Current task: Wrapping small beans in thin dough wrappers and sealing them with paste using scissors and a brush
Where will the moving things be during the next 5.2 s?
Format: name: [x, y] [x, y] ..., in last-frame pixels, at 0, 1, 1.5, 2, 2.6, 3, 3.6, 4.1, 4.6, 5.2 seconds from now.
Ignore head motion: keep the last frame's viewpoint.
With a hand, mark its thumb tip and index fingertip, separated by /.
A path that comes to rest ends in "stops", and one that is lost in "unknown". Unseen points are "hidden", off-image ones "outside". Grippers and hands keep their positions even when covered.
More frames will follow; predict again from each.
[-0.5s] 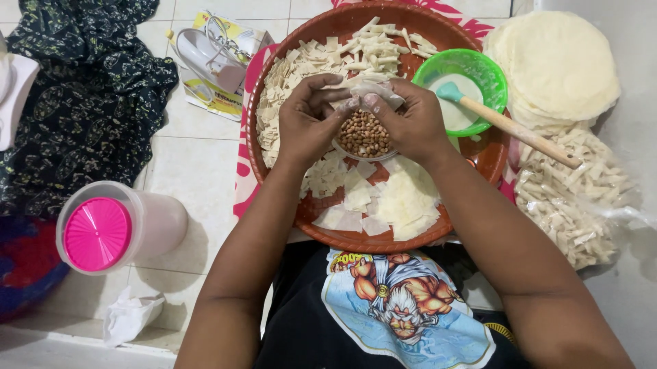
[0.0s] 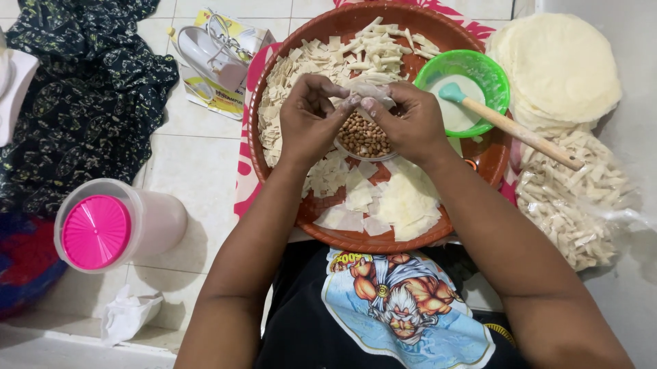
left hand: [354, 101]/[332, 90] [362, 108]/[350, 107] [352, 101]/[343, 84] [355, 97]/[349, 78] [351, 97]/[351, 93] [358, 104]/[347, 99] [359, 101]/[345, 82] [357, 106]/[352, 93] [350, 99]/[348, 87] [358, 108]/[354, 96]
right hand: [364, 105]/[365, 102] [369, 104]/[364, 105] [367, 102]/[360, 94] [367, 98]/[369, 94] [370, 96]/[371, 94] [368, 97]/[367, 100] [373, 94]/[370, 98] [370, 96]/[369, 100] stops

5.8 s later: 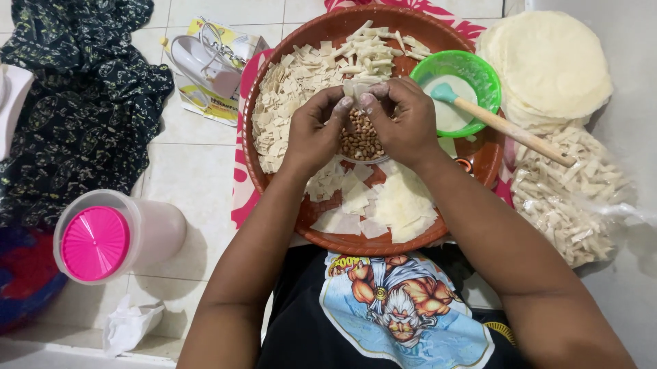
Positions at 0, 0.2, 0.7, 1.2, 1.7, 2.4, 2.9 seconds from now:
small thin dough wrapper: [358, 89] [361, 89] [363, 91] [405, 64] [447, 69] [468, 87] [462, 84]
teal brush with wooden handle: [502, 126] [502, 126] [502, 126] [511, 125] [527, 127] [573, 136] [606, 128]
left hand: [343, 103]/[349, 93] [347, 104]/[351, 95] [354, 105]/[357, 94] [396, 78]/[399, 66] [435, 75]/[438, 65] [449, 94]/[456, 86] [444, 96]/[450, 88]
right hand: [363, 96]/[368, 98] [363, 98]/[368, 101] [475, 136]/[474, 132] [519, 156]/[516, 166] [533, 134]/[542, 124] [600, 138]/[600, 139] outside

